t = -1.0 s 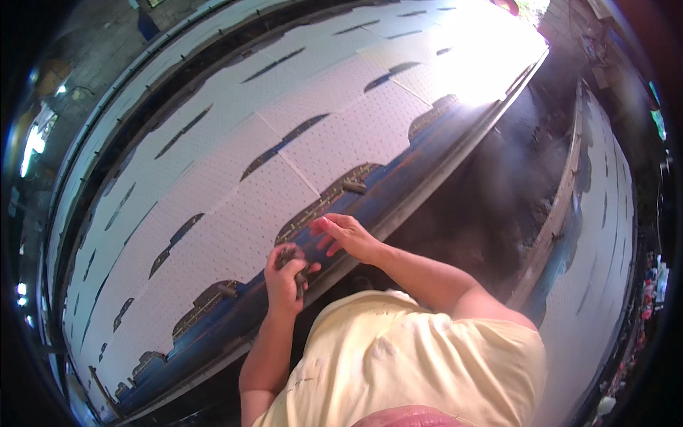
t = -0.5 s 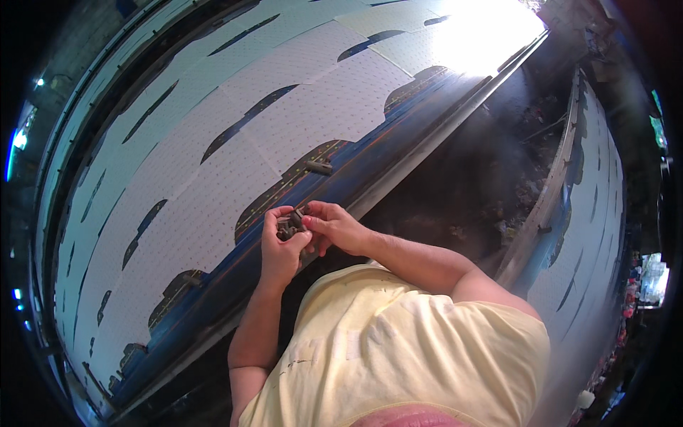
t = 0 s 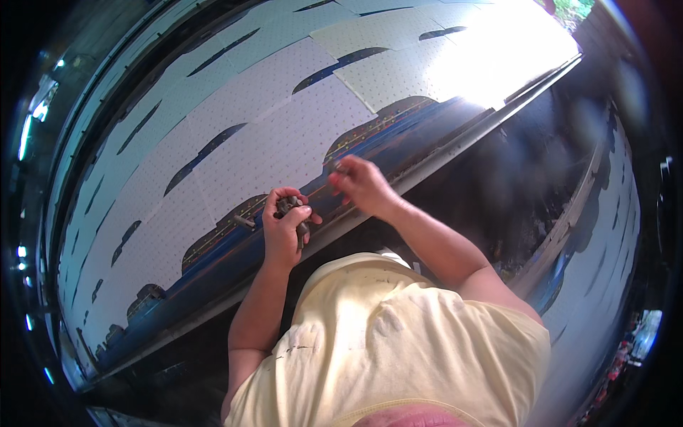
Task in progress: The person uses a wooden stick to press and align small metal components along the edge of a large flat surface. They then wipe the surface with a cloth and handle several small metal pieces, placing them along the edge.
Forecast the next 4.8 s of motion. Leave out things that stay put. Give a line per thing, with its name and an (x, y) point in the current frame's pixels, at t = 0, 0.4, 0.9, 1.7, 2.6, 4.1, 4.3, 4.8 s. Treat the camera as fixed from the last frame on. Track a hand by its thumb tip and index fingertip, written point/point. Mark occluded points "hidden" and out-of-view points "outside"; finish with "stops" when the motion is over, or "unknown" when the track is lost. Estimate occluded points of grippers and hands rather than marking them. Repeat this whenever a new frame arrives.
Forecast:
bunch of small metal bars: (292, 216) (319, 217) (355, 185) (441, 131) (502, 102) hidden hidden hidden
small metal bar: (334, 168) (385, 121) (392, 122) (392, 122) (392, 122) hidden hidden hidden
small metal bar: hidden hidden hidden (472, 84) (487, 75) stops
small metal bar: hidden hidden hidden hidden (503, 77) (524, 60) stops
small metal bar: hidden hidden hidden hidden hidden (521, 66) (528, 65) (546, 61)
left hand: (305, 209)/(297, 191) (313, 194)/(314, 198) (363, 163)/(359, 171) (442, 120)/(434, 113) (496, 79)/(489, 83) (517, 57)/(514, 57) (525, 57)/(519, 56) (547, 59)/(541, 55)
right hand: (330, 178)/(332, 175) (385, 129)/(392, 119) (370, 193)/(371, 180) (477, 87)/(478, 82) (504, 86)/(502, 76) (536, 69)/(535, 63) (538, 61)/(536, 56) (544, 60)/(543, 55)

